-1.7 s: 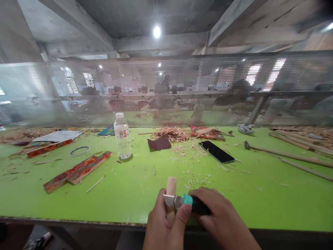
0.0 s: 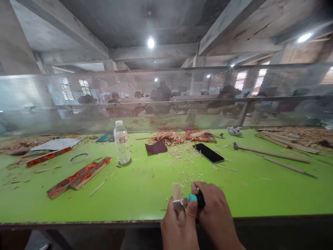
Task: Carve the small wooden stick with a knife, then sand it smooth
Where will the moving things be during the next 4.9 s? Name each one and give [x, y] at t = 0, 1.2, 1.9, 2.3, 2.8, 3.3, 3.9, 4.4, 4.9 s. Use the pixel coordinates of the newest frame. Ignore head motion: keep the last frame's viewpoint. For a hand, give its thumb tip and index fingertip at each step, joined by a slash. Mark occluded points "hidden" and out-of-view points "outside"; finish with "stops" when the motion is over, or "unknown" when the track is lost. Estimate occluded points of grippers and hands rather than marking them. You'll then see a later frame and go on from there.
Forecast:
small flat wooden stick: [178, 208] [163, 194] [163, 196] [162, 195] [163, 198] [162, 197] [166, 199] [161, 195] [160, 193]
black and teal utility knife: [193, 200] [181, 191] [189, 176] [185, 182] [182, 194] [185, 180] [186, 178] [184, 181] [183, 183]
left hand: [190, 197]/[187, 206] [176, 191]/[170, 181] [172, 182]/[168, 180] [174, 186]/[171, 187] [175, 192]/[172, 188] [175, 189]/[172, 193] [174, 189]/[173, 193] [176, 186]/[171, 195] [172, 186]/[170, 193]
right hand: [194, 191]/[192, 190] [184, 199]/[182, 185] [189, 186]/[189, 175] [186, 191]/[186, 178] [184, 201]/[181, 186] [186, 190]/[186, 176] [186, 191]/[187, 178] [184, 190]/[186, 178] [183, 190]/[185, 179]

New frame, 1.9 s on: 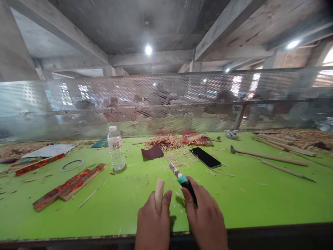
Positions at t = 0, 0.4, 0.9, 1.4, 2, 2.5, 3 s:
black and teal utility knife: [184, 183] [180, 189] [177, 203] [181, 187] [182, 186] [179, 189] [179, 190]
left hand: [167, 190]/[164, 188] [169, 195]/[166, 195] [170, 201]/[168, 197] [170, 197]/[168, 201] [169, 198]/[168, 201] [170, 195]/[167, 204] [166, 194]/[165, 202]
right hand: [185, 194]/[185, 182] [181, 199]/[181, 185] [179, 210]/[177, 194] [182, 198]/[182, 183] [181, 199]/[182, 185] [179, 199]/[181, 185] [178, 198]/[181, 186]

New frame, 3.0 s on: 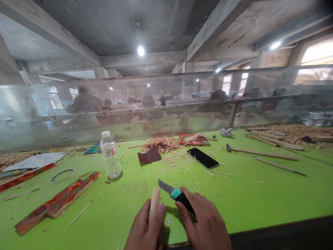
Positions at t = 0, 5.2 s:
small flat wooden stick: [153, 212] [195, 198]
black and teal utility knife: [178, 196] [208, 183]
right hand: [178, 205]/[180, 190] [196, 186]/[192, 193]

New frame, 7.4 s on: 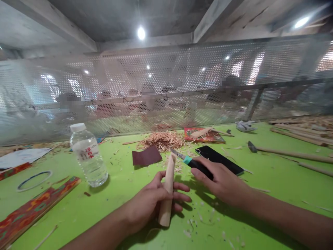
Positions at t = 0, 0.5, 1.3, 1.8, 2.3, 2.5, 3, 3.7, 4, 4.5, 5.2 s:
small flat wooden stick: [168, 190] [167, 192] [166, 187] [166, 185] [164, 184] [163, 185] [165, 186] [167, 186] [165, 186] [164, 184] [163, 183]
black and teal utility knife: [191, 163] [188, 176] [187, 188] [186, 187] [193, 161] [188, 178] [189, 174] [187, 189] [186, 185] [186, 184] [189, 176]
left hand: [176, 199]/[174, 175] [177, 196]/[174, 178] [189, 196]/[177, 190] [188, 193]/[179, 196] [181, 182]/[177, 191] [184, 184]/[175, 188] [184, 188]/[177, 194] [189, 198]/[178, 193] [187, 193]/[179, 199] [185, 188]/[177, 202] [175, 177]/[174, 189]
right hand: [191, 169]/[189, 166] [188, 182]/[192, 183] [188, 196]/[196, 197] [188, 198]/[192, 195] [190, 170]/[195, 171] [188, 184]/[194, 186] [189, 181]/[194, 181] [188, 201]/[194, 198] [187, 196]/[192, 193] [187, 193]/[191, 188] [189, 184]/[193, 184]

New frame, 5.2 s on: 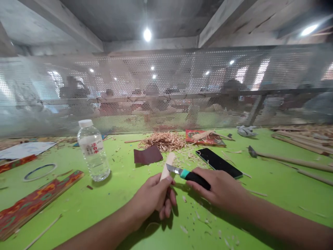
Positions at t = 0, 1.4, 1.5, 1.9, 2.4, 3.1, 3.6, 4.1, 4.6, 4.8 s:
small flat wooden stick: [163, 181] [164, 183] [163, 183] [166, 183] [166, 182] [167, 173] [170, 192] [171, 198] stops
black and teal utility knife: [189, 176] [193, 165] [190, 173] [187, 185] [188, 176] [201, 157] [195, 184] [195, 187] [193, 193] [191, 196]
left hand: [175, 176]/[173, 187] [179, 177]/[172, 187] [182, 181]/[173, 186] [185, 185]/[174, 190] [179, 181]/[172, 193] [172, 175]/[170, 166] [169, 167]/[166, 164] [172, 174]/[165, 171] stops
right hand: [188, 183]/[192, 183] [192, 170]/[195, 172] [189, 179]/[193, 181] [187, 194]/[192, 192] [189, 179]/[193, 182] [200, 162]/[193, 158] [192, 191]/[196, 192] [186, 187]/[202, 195] [182, 193]/[201, 201] [182, 197]/[200, 204]

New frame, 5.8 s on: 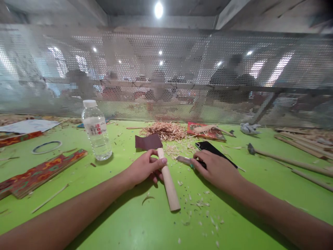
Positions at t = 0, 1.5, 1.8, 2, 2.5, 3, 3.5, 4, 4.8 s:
small flat wooden stick: [168, 179] [193, 160] [193, 162] [193, 164] [197, 168] [190, 182] [183, 183] stops
black and teal utility knife: [195, 163] [203, 163] stops
dark brown sandpaper piece: [149, 142] [144, 140] [144, 140] [146, 140] [172, 165] [165, 165] stops
left hand: [170, 159]/[163, 157] [138, 147]/[137, 144] [138, 150]/[141, 144] [139, 146]/[139, 142] [158, 160]/[160, 161] [198, 186]/[193, 195] [188, 185]/[185, 191] [186, 185]/[181, 192] [185, 187]/[184, 192]
right hand: [191, 159]/[194, 161] [191, 160]/[187, 140] unknown

